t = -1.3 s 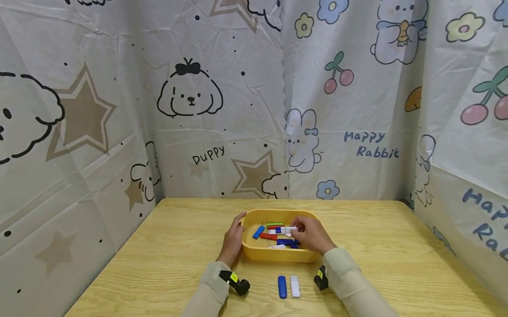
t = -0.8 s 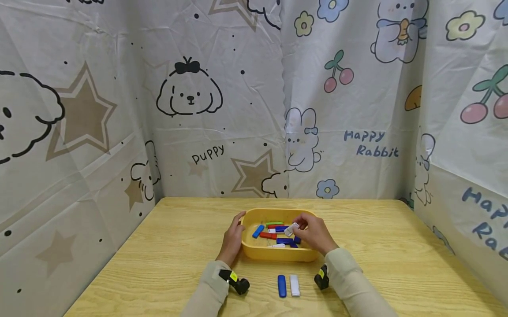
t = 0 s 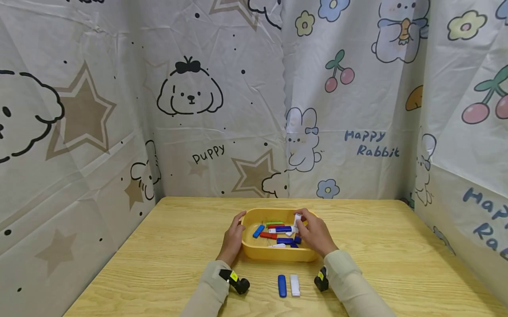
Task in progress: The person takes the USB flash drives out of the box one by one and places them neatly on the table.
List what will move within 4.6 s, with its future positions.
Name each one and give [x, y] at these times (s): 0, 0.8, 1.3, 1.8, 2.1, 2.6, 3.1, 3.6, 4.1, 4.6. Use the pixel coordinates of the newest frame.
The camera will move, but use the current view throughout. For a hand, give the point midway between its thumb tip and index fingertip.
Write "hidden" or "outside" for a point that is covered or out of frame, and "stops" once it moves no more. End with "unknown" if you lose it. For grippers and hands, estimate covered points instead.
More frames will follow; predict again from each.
white USB flash drive: [297, 221] [294, 220] [295, 219] [293, 222] [295, 223] [297, 225] [295, 221] [285, 237] [269, 256] [266, 276]
right hand: [288, 215] [285, 217] [287, 219] [285, 220] [288, 220] [288, 222] [287, 219] [277, 235] [261, 253] [258, 271]

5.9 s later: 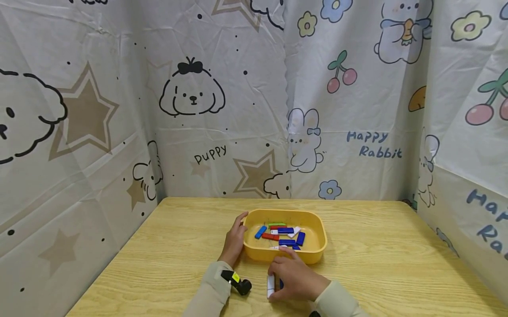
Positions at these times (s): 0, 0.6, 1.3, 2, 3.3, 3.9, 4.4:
right hand: [263, 284] [263, 284] [263, 284] [264, 284] [259, 274] [265, 253] [279, 227]

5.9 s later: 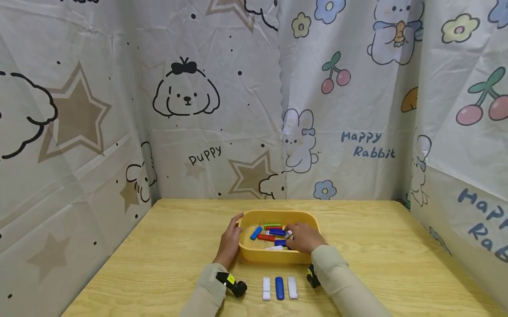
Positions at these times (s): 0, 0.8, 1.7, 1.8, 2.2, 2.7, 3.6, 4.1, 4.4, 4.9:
white USB flash drive: [289, 233] [289, 236] [290, 236] [290, 236] [290, 238] [290, 238] [287, 233] [289, 226] [292, 221] [299, 236]
right hand: [280, 234] [280, 237] [279, 239] [279, 239] [279, 240] [279, 240] [277, 234] [279, 225] [282, 220] [290, 235]

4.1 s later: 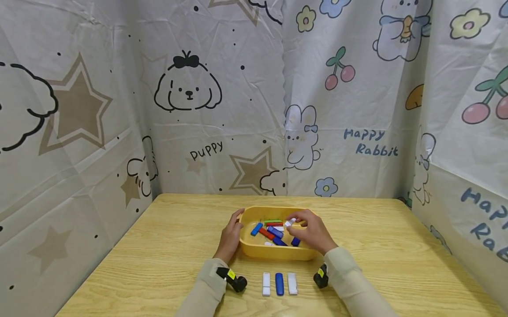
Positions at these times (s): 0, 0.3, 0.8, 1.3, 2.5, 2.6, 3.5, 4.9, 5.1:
white USB flash drive: [290, 223] [294, 218] [300, 233] [302, 253] [306, 277] [305, 278] [305, 283] stops
right hand: [280, 222] [283, 217] [291, 232] [292, 253] [295, 279] [295, 279] [295, 281] [293, 279] [290, 274]

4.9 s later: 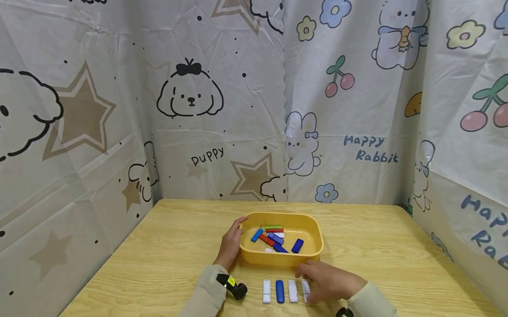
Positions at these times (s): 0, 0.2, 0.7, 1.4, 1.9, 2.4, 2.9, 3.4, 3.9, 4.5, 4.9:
right hand: [294, 285] [291, 280] [285, 261] [281, 238] [277, 234] [275, 234] [277, 237] [278, 239] stops

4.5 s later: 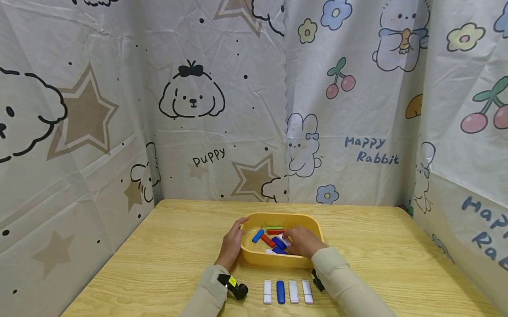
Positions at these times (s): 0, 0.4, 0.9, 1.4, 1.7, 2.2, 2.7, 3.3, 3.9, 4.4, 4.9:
white USB flash drive: [285, 240] [286, 240] [286, 240] [286, 240] [285, 238] [287, 231] [284, 227] [274, 243] [263, 271] [260, 279] [257, 287]
right hand: [277, 242] [276, 242] [278, 242] [277, 241] [276, 237] [278, 229] [276, 227] [266, 242] [255, 267] [253, 274] [250, 283]

